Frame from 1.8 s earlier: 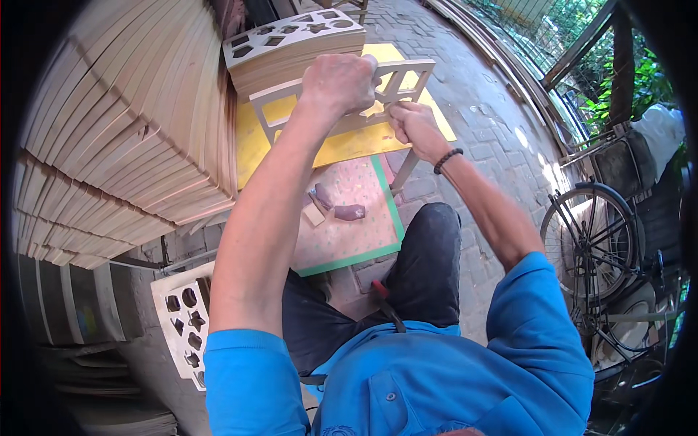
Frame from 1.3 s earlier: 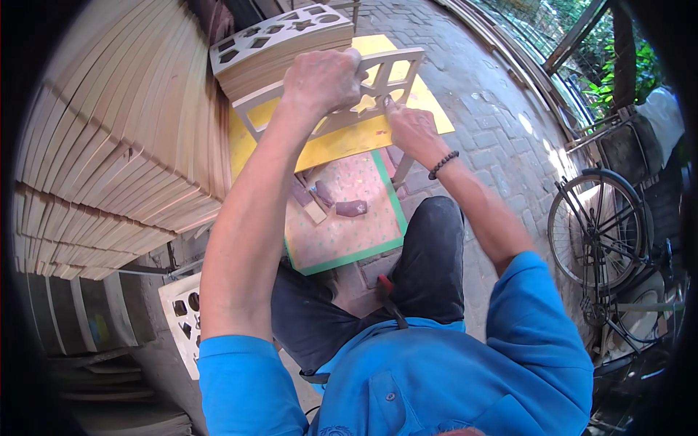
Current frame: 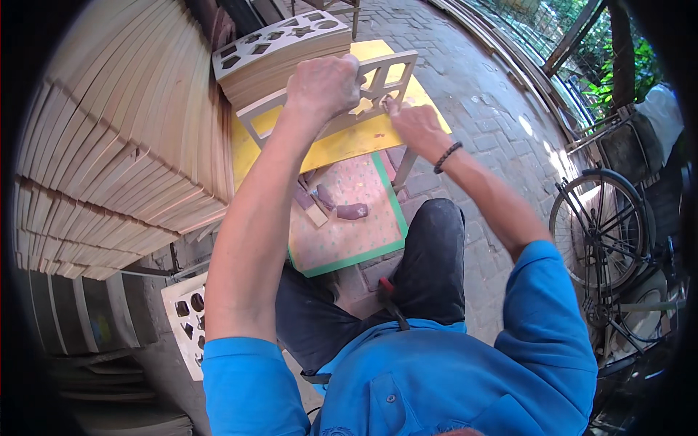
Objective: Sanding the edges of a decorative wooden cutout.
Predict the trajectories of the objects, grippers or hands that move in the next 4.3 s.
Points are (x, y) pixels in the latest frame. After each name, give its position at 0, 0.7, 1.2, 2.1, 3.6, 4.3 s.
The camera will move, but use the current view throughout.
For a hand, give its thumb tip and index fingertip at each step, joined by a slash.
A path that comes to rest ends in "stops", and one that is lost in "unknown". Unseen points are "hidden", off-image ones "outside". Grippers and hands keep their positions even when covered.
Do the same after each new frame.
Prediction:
rolled purple-brown sandpaper: (387, 102) (355, 113) (375, 104) (357, 109) (366, 105) (357, 126)
right hand: (399, 116)/(395, 107) (372, 127)/(363, 105) (379, 127)/(373, 112) (358, 124)/(357, 114) (372, 119)/(369, 103) (363, 121)/(355, 126)

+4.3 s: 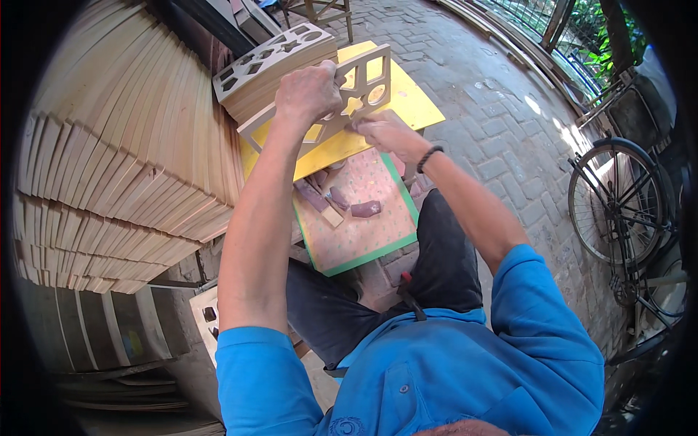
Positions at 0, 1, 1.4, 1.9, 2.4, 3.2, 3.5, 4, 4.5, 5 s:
rolled purple-brown sandpaper: (353, 126) (409, 83) (359, 106) (378, 114) (358, 109) (365, 104) (356, 109) (366, 100) (368, 101) (367, 109)
left hand: (338, 82)/(324, 81) (342, 80)/(327, 78) (347, 85)/(331, 84) (349, 86)/(334, 84) (346, 86)/(332, 83) (341, 82)/(331, 78) (343, 76)/(329, 75) (346, 80)/(333, 78) (347, 86)/(340, 76) (347, 87)/(340, 77)
right hand: (358, 121)/(353, 127) (413, 87)/(399, 88) (350, 102)/(347, 106) (374, 123)/(365, 124) (355, 127)/(353, 125) (375, 121)/(364, 98) (362, 127)/(357, 113) (381, 106)/(369, 93) (382, 122)/(372, 100) (369, 121)/(369, 116)

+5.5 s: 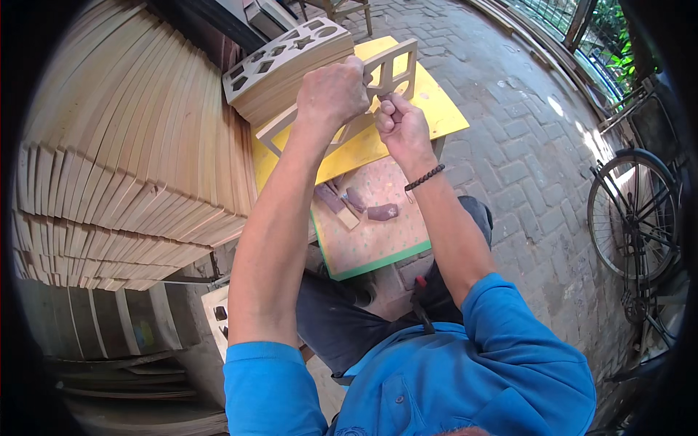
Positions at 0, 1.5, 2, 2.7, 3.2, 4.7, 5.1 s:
rolled purple-brown sandpaper: (385, 99) (355, 110) (362, 106) (372, 99) (350, 113) (346, 125) (354, 126)
right hand: (393, 94)/(388, 98) (370, 136)/(359, 106) (354, 109)/(351, 119) (388, 113)/(371, 99) (357, 108)/(351, 115) (336, 133)/(330, 134) (364, 140)/(356, 125)

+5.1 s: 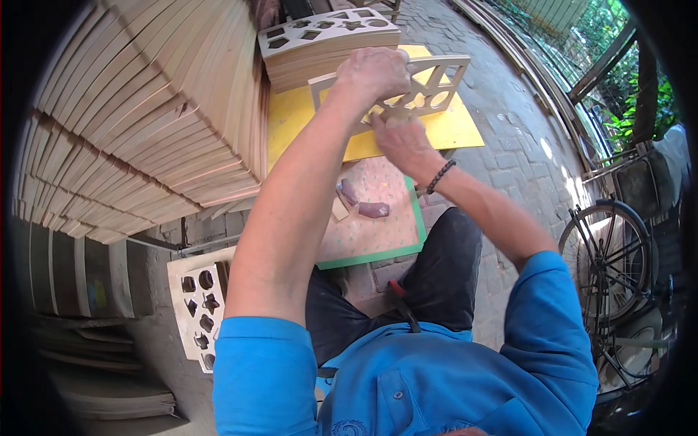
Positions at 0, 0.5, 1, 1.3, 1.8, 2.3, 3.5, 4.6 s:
rolled purple-brown sandpaper: (378, 117) (371, 122) (338, 136) (335, 137) (345, 136) hidden (340, 130) (376, 115)
right hand: (385, 133)/(381, 116) (376, 138)/(373, 119) (349, 152)/(343, 132) (331, 143)/(328, 137) (352, 153)/(348, 141) (333, 151)/(337, 140) (329, 133)/(326, 140) (388, 134)/(380, 116)

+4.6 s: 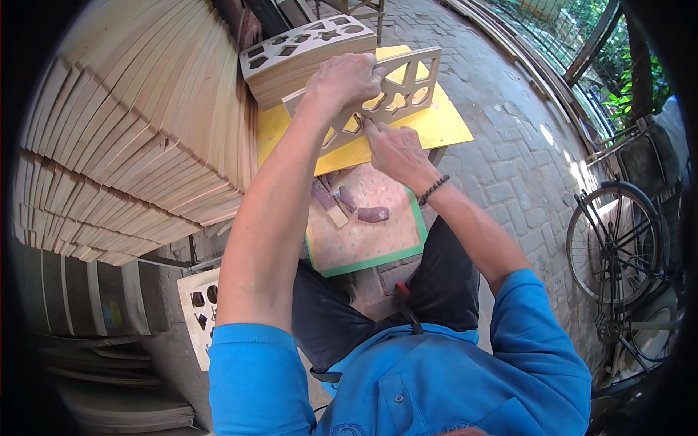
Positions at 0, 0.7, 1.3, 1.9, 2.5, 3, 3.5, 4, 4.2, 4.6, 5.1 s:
rolled purple-brown sandpaper: (362, 121) (347, 131) (366, 117) (390, 118) (391, 113) (389, 134) (390, 107) (401, 103) (395, 105) (396, 99) (408, 99)
right hand: (376, 139)/(367, 122) (356, 139)/(352, 131) (374, 134)/(371, 125) (394, 127)/(389, 127) (394, 120)/(389, 113) (398, 141)/(390, 132) (391, 114)/(390, 113) (400, 115)/(399, 107) (396, 105)/(391, 111) (391, 101)/(387, 110) (407, 113)/(398, 110)

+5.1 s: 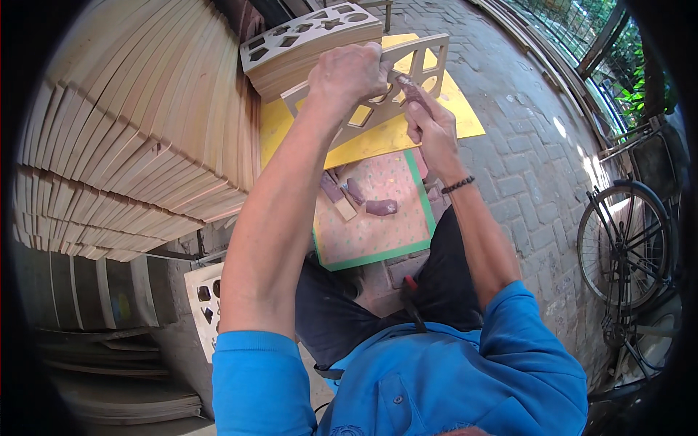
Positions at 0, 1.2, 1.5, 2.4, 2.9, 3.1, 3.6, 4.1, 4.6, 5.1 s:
rolled purple-brown sandpaper: (411, 90) (398, 101) (406, 90) (414, 92) (429, 93) (440, 87) (443, 88) (426, 95) (382, 99) (376, 102)
left hand: (388, 65)/(366, 63) (385, 67)/(363, 66) (386, 66)/(365, 65) (388, 69)/(367, 67) (390, 70)/(369, 68) (391, 69)/(372, 66) (398, 69)/(375, 67) (387, 67)/(365, 67) (363, 76)/(343, 73) (367, 76)/(349, 74)
right hand: (410, 105)/(401, 102) (406, 115)/(404, 106) (419, 103)/(412, 86) (419, 95)/(417, 99) (436, 104)/(436, 101) (448, 97)/(449, 93) (445, 87)/(437, 90) (432, 118)/(428, 100) (379, 115)/(377, 102) (374, 114)/(373, 103)

